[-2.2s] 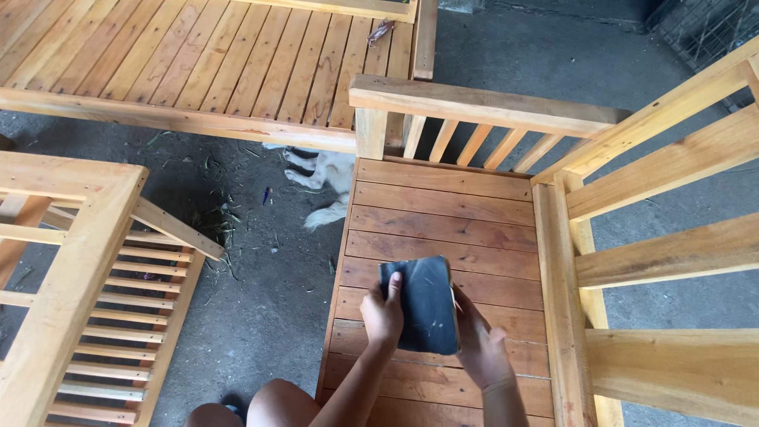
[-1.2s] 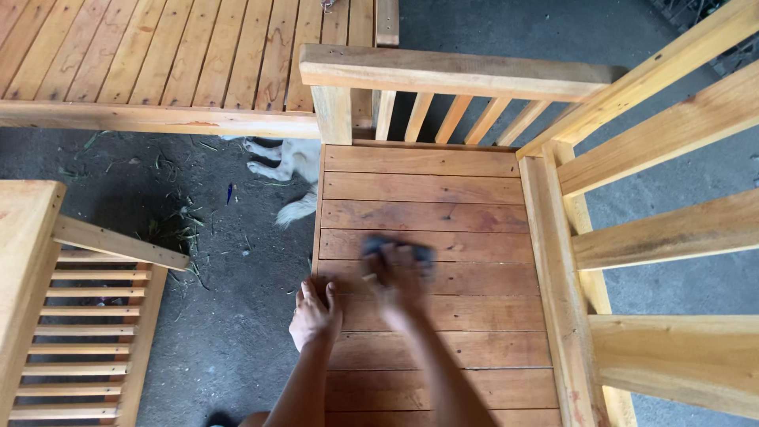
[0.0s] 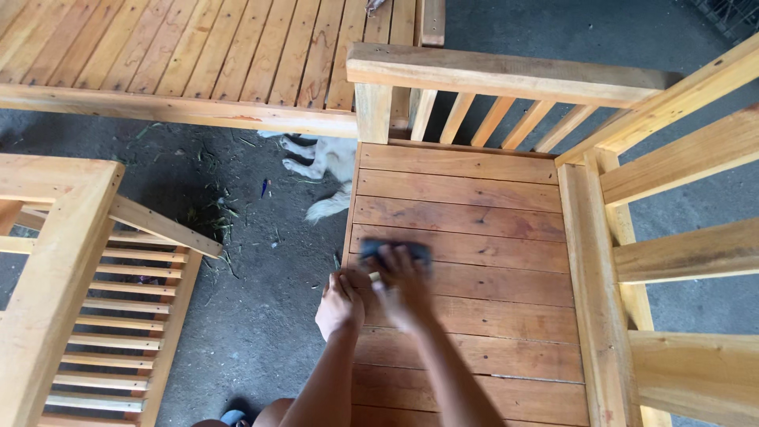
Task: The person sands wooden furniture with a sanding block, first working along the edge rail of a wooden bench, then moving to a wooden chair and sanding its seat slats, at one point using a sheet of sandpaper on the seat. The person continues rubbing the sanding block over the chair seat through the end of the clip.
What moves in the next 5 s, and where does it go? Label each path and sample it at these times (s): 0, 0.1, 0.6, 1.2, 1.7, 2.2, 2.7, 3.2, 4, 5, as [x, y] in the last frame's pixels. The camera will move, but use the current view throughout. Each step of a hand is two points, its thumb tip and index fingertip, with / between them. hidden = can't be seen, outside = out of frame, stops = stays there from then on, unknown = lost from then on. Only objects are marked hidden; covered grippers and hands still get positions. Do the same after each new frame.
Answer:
dark sandpaper sanding block: [395, 257] [476, 252] [386, 248] [503, 256] [431, 247] [523, 257] [482, 245] [483, 246] [476, 238] [396, 200]
left hand: [343, 272]/[342, 271] [343, 273]/[341, 272] [342, 270]/[341, 271] [341, 270]/[340, 272] [342, 269]/[341, 270] [342, 269]/[340, 272] [391, 252]/[380, 222] [449, 214]/[446, 185] [354, 229]/[340, 237] [350, 232]/[346, 240]
right hand: [377, 274]/[378, 242] [439, 263]/[446, 232] [362, 264]/[362, 239] [464, 261]/[477, 233] [403, 263]/[400, 238] [483, 259]/[494, 233] [448, 247]/[457, 221] [451, 253]/[459, 226] [430, 240]/[442, 214] [379, 217]/[383, 185]

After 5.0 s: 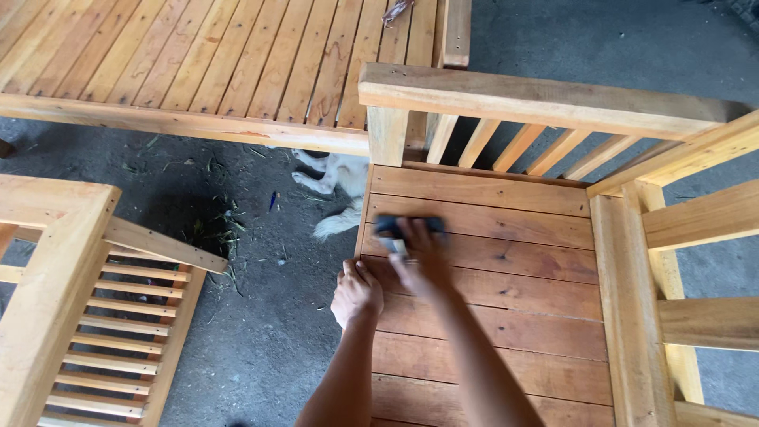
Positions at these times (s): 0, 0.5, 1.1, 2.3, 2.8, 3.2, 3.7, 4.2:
dark sandpaper sanding block: [409, 230] [415, 264] [399, 252] [394, 275] [517, 301] [552, 311] [456, 306] [389, 285]
left hand: [359, 260]/[354, 267] [357, 258]/[350, 265] [350, 289]/[345, 291] [345, 289]/[340, 289] [343, 289]/[341, 290] [345, 286]/[342, 289] [345, 283]/[345, 293] [347, 284]/[349, 291]
right hand: [390, 247]/[396, 212] [396, 281]/[402, 246] [373, 270]/[391, 229] [379, 292]/[385, 255] [478, 302]/[496, 272] [504, 314]/[540, 280] [434, 329]/[455, 291] [373, 311]/[371, 276]

